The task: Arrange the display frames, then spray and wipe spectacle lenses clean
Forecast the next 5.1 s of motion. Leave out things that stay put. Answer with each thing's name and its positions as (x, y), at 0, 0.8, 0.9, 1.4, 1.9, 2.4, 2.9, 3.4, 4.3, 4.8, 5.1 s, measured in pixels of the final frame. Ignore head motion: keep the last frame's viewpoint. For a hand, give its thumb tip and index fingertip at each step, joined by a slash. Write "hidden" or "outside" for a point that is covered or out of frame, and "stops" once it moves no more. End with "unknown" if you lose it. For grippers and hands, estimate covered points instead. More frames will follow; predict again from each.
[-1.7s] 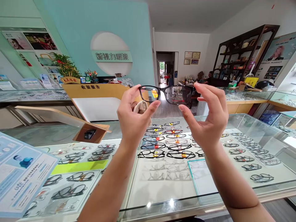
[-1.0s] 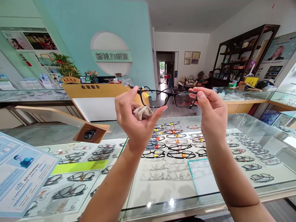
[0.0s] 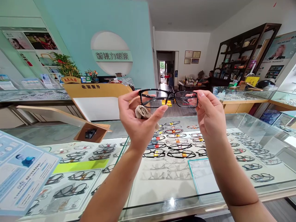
black-framed glasses: (169, 99) (170, 98) (170, 98) (175, 97) (172, 103) (186, 109) (195, 127) (194, 128) (197, 129) stops
clear pink-framed glasses: (192, 126) (192, 126) (192, 126) (192, 126) (192, 126) (192, 126) (192, 126) (192, 126) (190, 127) (183, 111) (184, 121)
beige cleaning cloth: (143, 113) (143, 111) (143, 111) (154, 123) (159, 125) (160, 122) (164, 128) (165, 130) (159, 130) (159, 132) (158, 121)
left hand: (169, 111)/(139, 91) (164, 104)/(140, 92) (161, 101)/(141, 92) (160, 92)/(166, 105) (171, 103)/(172, 117) (174, 124)/(164, 123) (176, 130)/(167, 130) (176, 131)/(167, 132) (171, 132)/(161, 133) (169, 133)/(161, 134) (167, 122)/(164, 126)
right hand: (198, 91)/(193, 94) (196, 92)/(191, 97) (197, 92)/(191, 97) (178, 108)/(176, 101) (170, 116)/(173, 113) (193, 114)/(195, 113) (199, 129)/(198, 129) (199, 129)/(197, 129) (198, 125)/(196, 125) (192, 114)/(191, 114) (182, 124)/(178, 122)

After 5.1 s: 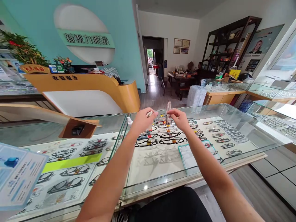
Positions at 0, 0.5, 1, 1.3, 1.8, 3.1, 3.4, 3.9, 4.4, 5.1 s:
clear pink-framed glasses: (168, 112) (157, 121) (159, 121) (160, 121) (160, 122) (164, 119) (167, 117) stops
beige cleaning cloth: (149, 114) (151, 128) (150, 127) (150, 127) (148, 126) (138, 123) (138, 123) hidden hidden (133, 122)
left hand: (157, 114)/(154, 118) (160, 124)/(156, 122) (158, 125)/(156, 124) (158, 125)/(156, 125) (153, 123)/(154, 122) (147, 118)/(141, 120) (148, 118)/(142, 119) (164, 131)/(164, 126) (159, 126)/(158, 126) (140, 118)/(126, 116)
right hand: (171, 115)/(167, 114) (161, 125)/(157, 125) (160, 126)/(157, 126) (160, 124)/(162, 125) (161, 125)/(162, 128) (166, 119)/(167, 122) (169, 115)/(169, 118) (170, 115)/(169, 117) (170, 115)/(169, 116) (183, 108)/(182, 111)

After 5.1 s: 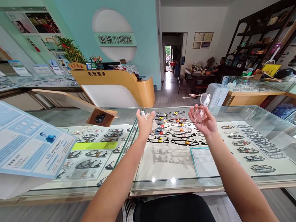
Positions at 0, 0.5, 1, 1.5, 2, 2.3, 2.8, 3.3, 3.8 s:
clear pink-framed glasses: (202, 107) (199, 108) (199, 109) (195, 111) (183, 118) (175, 119) (176, 120) (180, 118) (186, 114)
beige cleaning cloth: (146, 116) (147, 125) (151, 127) (160, 134) (160, 133) (161, 131) (161, 127) (162, 125) (139, 115)
small white spray bottle: (143, 116) (144, 116) (149, 110) (160, 119) (158, 119) (162, 122) (163, 122) (165, 123) (141, 113)
left hand: (154, 112)/(141, 109) (150, 114)/(147, 116) (154, 108)/(153, 112) (165, 117)/(163, 118) (150, 107)/(161, 123) (168, 116)/(165, 126) (169, 117)/(165, 127) (171, 121)/(166, 127) (145, 112)/(142, 114)
right hand: (203, 105)/(202, 109) (202, 108)/(200, 110) (202, 109)/(199, 112) (198, 112)/(195, 113) (182, 118)/(181, 120) (174, 124)/(175, 126) (177, 122)/(177, 125) (182, 117)/(181, 120) (187, 112)/(185, 115)

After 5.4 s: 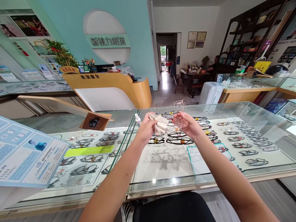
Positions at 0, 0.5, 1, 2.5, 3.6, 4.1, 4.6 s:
clear pink-framed glasses: (179, 113) (178, 115) (175, 116) (178, 113) (174, 115) stops
beige cleaning cloth: (160, 124) (165, 124) (167, 127) (167, 127) (173, 132) stops
left hand: (158, 123)/(154, 115) (164, 119)/(158, 119) (163, 117)/(165, 120) (169, 123)/(164, 126) (176, 127)/(171, 121) (177, 129)/(175, 124) (170, 123)/(173, 128)
right hand: (180, 113)/(178, 115) (179, 116)/(177, 118) (177, 117)/(176, 119) (178, 113)/(177, 117) (173, 118)/(171, 120) stops

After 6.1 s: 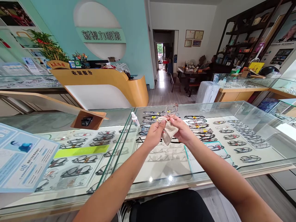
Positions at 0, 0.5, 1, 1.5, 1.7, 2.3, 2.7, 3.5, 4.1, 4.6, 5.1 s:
clear pink-framed glasses: (172, 114) (167, 119) (167, 122) (167, 126) (168, 131) (168, 128) (168, 131) (167, 135) (176, 116) (178, 115) (162, 119)
beige cleaning cloth: (168, 130) (161, 121) (162, 122) (162, 126) (162, 127) (162, 125) (161, 128) (162, 129) (153, 122) (153, 123) (159, 117)
left hand: (166, 120)/(170, 123) (157, 114)/(163, 120) (166, 121)/(162, 118) (169, 124)/(163, 121) (164, 117)/(161, 123) (169, 126)/(164, 119) (162, 117)/(160, 124) (160, 116)/(160, 122) (150, 109)/(152, 112) (154, 112)/(152, 113) (153, 112)/(160, 110)
right hand: (170, 118)/(168, 120) (167, 126)/(169, 128) (168, 125)/(167, 127) (167, 129)/(164, 131) (166, 131)/(162, 133) (168, 126)/(165, 130) (166, 130)/(162, 133) (162, 135)/(161, 135) (179, 115)/(176, 119) (180, 111)/(179, 117) (163, 126)/(164, 127)

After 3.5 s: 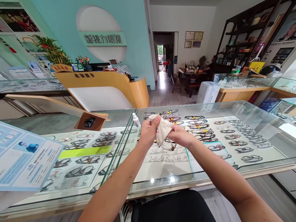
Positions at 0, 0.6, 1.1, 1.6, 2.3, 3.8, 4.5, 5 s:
clear pink-framed glasses: (167, 134) (176, 116) (178, 115) (163, 120) (169, 113) (158, 74) (162, 76) (163, 76)
beige cleaning cloth: (162, 129) (153, 123) (154, 123) (159, 118) (155, 124) (124, 89) (124, 88) (126, 88)
left hand: (160, 116)/(160, 122) (150, 110)/(152, 113) (154, 113)/(153, 114) (154, 112)/(160, 111) (164, 121)/(156, 119) (153, 83)/(129, 69) (152, 87)/(138, 70) (152, 85)/(139, 72)
right hand: (162, 135)/(162, 135) (178, 115)/(176, 120) (180, 112)/(179, 117) (163, 126)/(164, 127) (171, 118)/(171, 120) (173, 89)/(188, 58) (180, 87)/(188, 62) (180, 87)/(186, 65)

